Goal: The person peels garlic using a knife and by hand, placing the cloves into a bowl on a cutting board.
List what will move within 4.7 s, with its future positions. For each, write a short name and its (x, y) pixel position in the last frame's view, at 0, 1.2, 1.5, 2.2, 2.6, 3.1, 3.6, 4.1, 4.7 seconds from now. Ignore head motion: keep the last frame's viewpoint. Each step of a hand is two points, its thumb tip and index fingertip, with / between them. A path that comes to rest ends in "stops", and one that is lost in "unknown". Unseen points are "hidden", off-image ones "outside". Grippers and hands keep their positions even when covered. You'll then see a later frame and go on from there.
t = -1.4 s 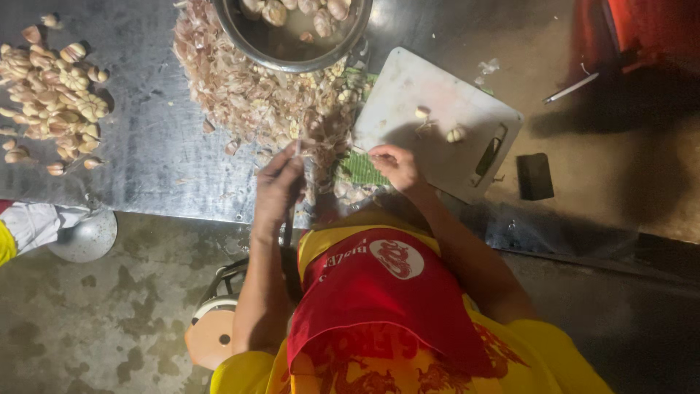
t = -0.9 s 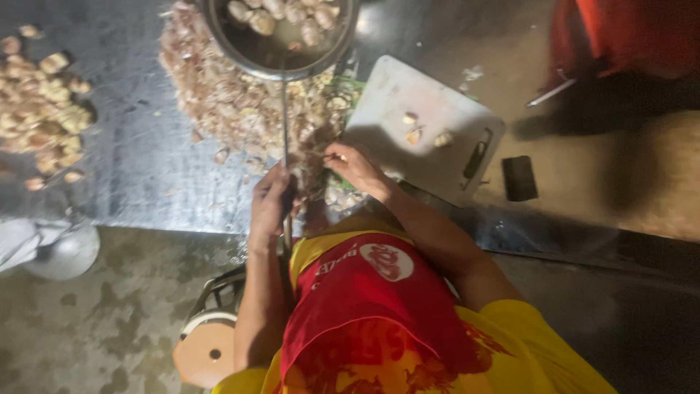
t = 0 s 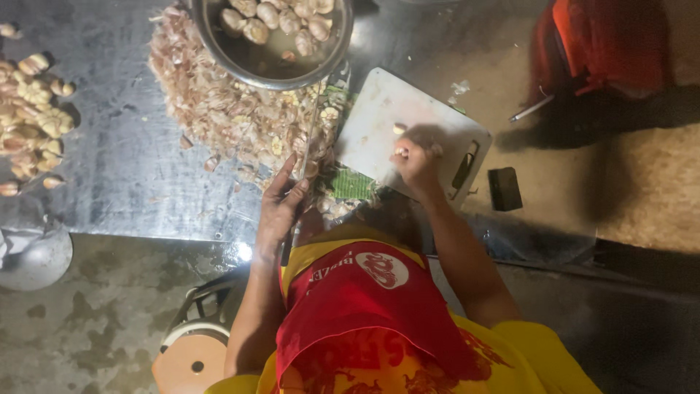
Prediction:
long kitchen knife: (306, 151) (395, 159) (395, 159) (368, 171) (349, 158) (361, 163) (357, 162) (312, 148) (318, 138)
garlic piece with papery skin: (401, 152) (386, 171) (388, 174) (378, 168) (367, 162) (372, 164) (369, 168) (384, 174) (427, 123)
left hand: (307, 184)/(296, 160) (375, 203)/(378, 178) (375, 199)/(378, 176) (362, 187)/(371, 170) (346, 176)/(357, 156) (358, 179)/(362, 157) (348, 176)/(360, 165) (305, 168)/(320, 160) (301, 182)/(293, 165)
right hand: (392, 155)/(396, 151) (380, 185)/(377, 174) (385, 173)/(383, 162) (382, 166)/(376, 166) (375, 162)/(367, 155) (374, 158)/(364, 152) (363, 171)/(358, 167) (384, 171)/(376, 164) (414, 130)/(413, 122)

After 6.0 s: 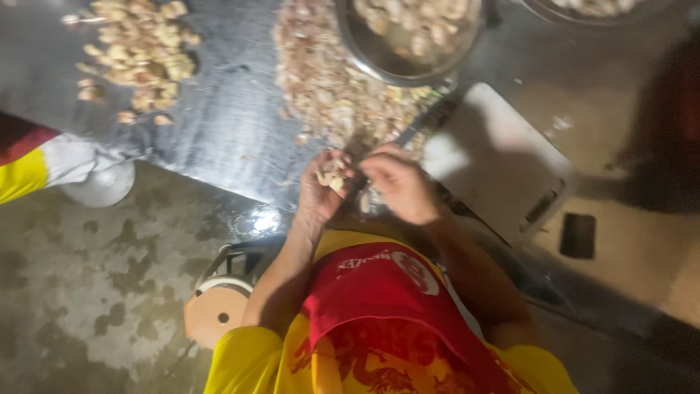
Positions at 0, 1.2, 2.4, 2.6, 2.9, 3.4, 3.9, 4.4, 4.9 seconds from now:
long kitchen knife: (407, 134) (407, 134) (406, 152) (418, 159) (434, 173) (453, 173) (426, 169) (425, 171) (401, 156)
small soaked garlic bulb: hidden hidden (467, 140) (467, 156) (449, 170) (449, 184) (438, 175) (445, 172) (461, 165)
left hand: (322, 153)/(334, 155) (231, 68)/(204, 49) (382, 188)/(395, 151) (400, 193)/(412, 154) (419, 203)/(429, 161) (445, 196)/(437, 162) (425, 174)/(430, 170) (419, 171)/(432, 172) (400, 165)/(399, 143)
right hand: (368, 173)/(362, 167) (396, 73)/(389, 55) (467, 139)/(465, 118) (467, 160)/(466, 147) (447, 175)/(444, 161) (441, 181)/(440, 167) (442, 174)/(439, 166) (442, 177)/(446, 166) (460, 176)/(468, 151)

